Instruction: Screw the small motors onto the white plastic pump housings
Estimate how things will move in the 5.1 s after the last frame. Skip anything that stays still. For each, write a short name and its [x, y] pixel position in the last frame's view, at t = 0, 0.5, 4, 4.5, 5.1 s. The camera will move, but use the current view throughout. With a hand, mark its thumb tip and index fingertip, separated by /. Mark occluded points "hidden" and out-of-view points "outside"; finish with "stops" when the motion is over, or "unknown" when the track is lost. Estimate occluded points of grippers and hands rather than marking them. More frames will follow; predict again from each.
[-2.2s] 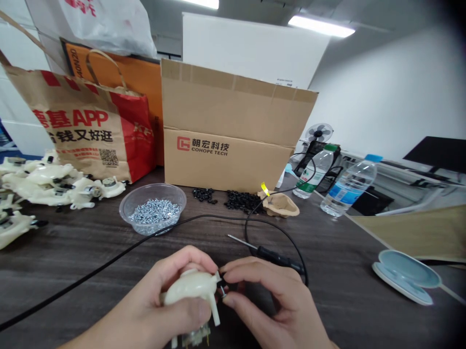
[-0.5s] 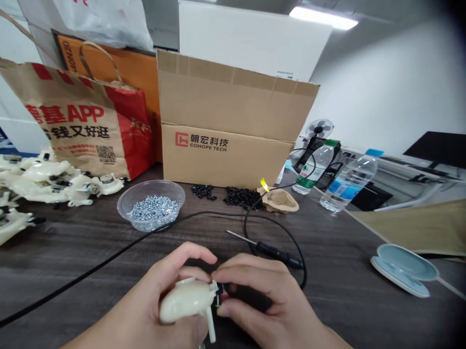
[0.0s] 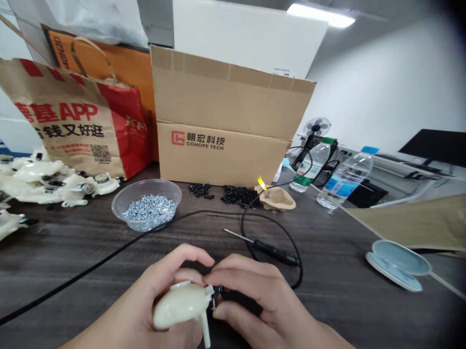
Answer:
white plastic pump housing with motor: [182, 307] hidden [184, 240] [183, 240] [193, 250]
small black plastic clip: [218, 291] [217, 301] [204, 284] [204, 284] [231, 258]
right hand: [215, 302]/[198, 281] [219, 280]/[208, 309] unknown

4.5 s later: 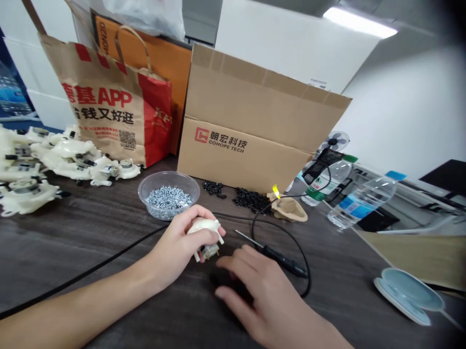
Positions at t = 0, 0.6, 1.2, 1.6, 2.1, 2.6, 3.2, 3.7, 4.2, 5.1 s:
white plastic pump housing with motor: [205, 236] [218, 247] [222, 258] [224, 266] [222, 267] [221, 269] [216, 253] [214, 250] [215, 252] [220, 263]
small black plastic clip: [216, 277] [247, 260] [244, 255] [239, 260] [238, 260] [238, 263] [236, 246] [234, 243] [234, 245] [240, 257]
small silver screw: hidden hidden hidden hidden hidden hidden [236, 266] [233, 267] [252, 253] [242, 265]
left hand: [222, 233]/[216, 226] [231, 235]/[238, 236] [231, 250]/[246, 252] [238, 265]/[243, 260] [236, 267]/[242, 255] [234, 273]/[246, 256] [225, 251]/[240, 242] [222, 243]/[240, 236] [223, 244]/[239, 237] [233, 265]/[241, 248]
right hand: [221, 282]/[215, 273] [247, 263]/[247, 262] [246, 257]/[246, 252] [245, 260]/[244, 260] [244, 261]/[250, 262] [245, 262]/[252, 266] [248, 258]/[242, 262] [235, 266]/[232, 271] [253, 249]/[250, 255] [245, 262]/[240, 272]

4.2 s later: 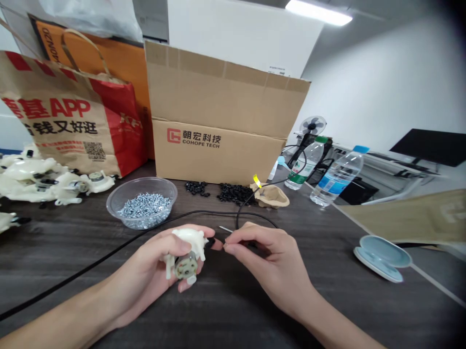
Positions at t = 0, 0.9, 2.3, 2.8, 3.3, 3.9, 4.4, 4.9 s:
white plastic pump housing with motor: [186, 252] [193, 262] [191, 275] [192, 279] [192, 277] [189, 274] [192, 276] [190, 272]
small black plastic clip: [210, 241] [216, 252] [220, 260] [221, 261] [221, 256] [219, 262] stops
small silver screw: [224, 246] [215, 260] [217, 268] stops
left hand: [192, 242]/[214, 233] [202, 262]/[217, 243] [203, 284]/[211, 234] [207, 288]/[215, 239] [209, 283]/[220, 238] [206, 286]/[224, 258] [211, 284]/[225, 260] [208, 281]/[221, 257]
right hand: [227, 242]/[223, 249] [220, 257]/[214, 268] [215, 270]/[205, 267] [218, 270]/[209, 275] [215, 271]/[226, 254] [217, 271]/[221, 260] [213, 269]/[215, 261] [215, 269]/[213, 265]

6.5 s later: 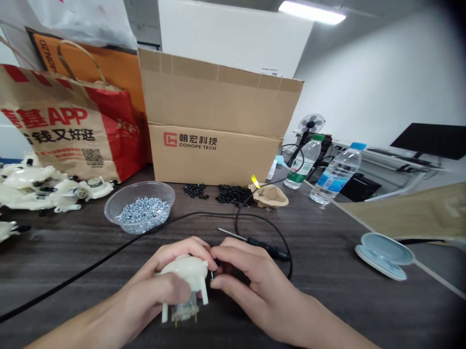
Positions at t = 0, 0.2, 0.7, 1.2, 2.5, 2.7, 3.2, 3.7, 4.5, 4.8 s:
white plastic pump housing with motor: [183, 281] [182, 279] [183, 285] [183, 288] [179, 264] [178, 264] [169, 244] [166, 239] stops
small black plastic clip: [214, 264] [213, 263] [215, 268] [216, 268] [203, 249] [203, 249] [190, 226] [186, 221] [185, 214] [185, 213]
small silver screw: [212, 275] [211, 274] [213, 277] [214, 277] [206, 253] [204, 251] [193, 230] [188, 224] [187, 221] [187, 220]
black-handled screwdriver: [254, 243] [254, 243] [254, 243] [254, 243] [253, 243] [254, 241] [253, 251] [247, 256] [243, 254] [241, 253]
left hand: [188, 296]/[213, 271] [190, 291]/[203, 259] [189, 301]/[194, 263] [189, 300]/[194, 264] [195, 269]/[208, 246] [197, 268]/[206, 241] [182, 239]/[190, 217] [179, 232]/[183, 213] [180, 231]/[182, 206] [183, 229]/[185, 206]
right hand: [209, 278]/[209, 283] [208, 277]/[205, 285] [210, 278]/[203, 283] [211, 278]/[200, 278] [257, 252]/[257, 251] [271, 243]/[266, 248] [263, 264]/[258, 244] [266, 264]/[252, 256] unknown

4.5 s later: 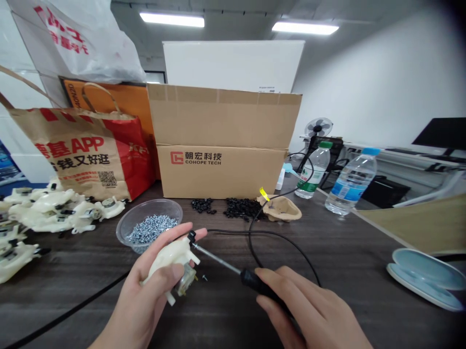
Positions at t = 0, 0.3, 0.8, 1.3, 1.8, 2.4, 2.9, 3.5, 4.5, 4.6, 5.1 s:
white plastic pump housing with motor: [173, 262] [172, 263] [173, 268] [176, 270] [175, 271] [175, 275] stops
black-handled screwdriver: [252, 281] [250, 279] [253, 276] [253, 280] [253, 281] [252, 282] [248, 286] [249, 282] [245, 289] [245, 287] [245, 281]
left hand: [186, 255]/[189, 227] [189, 254]/[191, 227] [191, 260]/[191, 228] [194, 260]/[193, 231] [195, 265]/[193, 233] [191, 265]/[190, 232] [189, 265]/[188, 231] stops

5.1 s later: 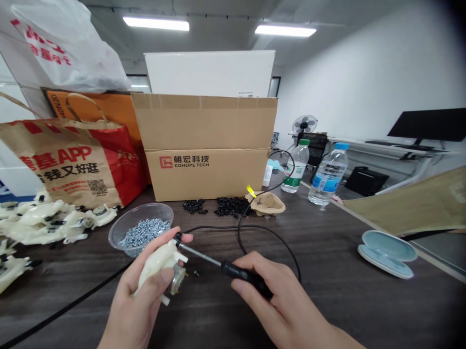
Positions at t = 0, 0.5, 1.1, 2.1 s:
white plastic pump housing with motor: [161, 269] [161, 271] [161, 274] [190, 298]
small black plastic clip: [178, 237] [178, 239] [177, 241] [218, 295]
small silver screw: [179, 243] [179, 245] [182, 249] [217, 291]
black-handled screwdriver: [229, 269] [228, 275] [231, 274] [239, 263]
left hand: [174, 259]/[173, 232] [173, 259]/[174, 232] [175, 263]/[174, 234] [196, 256]/[206, 271]
right hand: [240, 279]/[234, 282] [242, 278]/[232, 288] [241, 286]/[232, 285] [226, 296]/[222, 271]

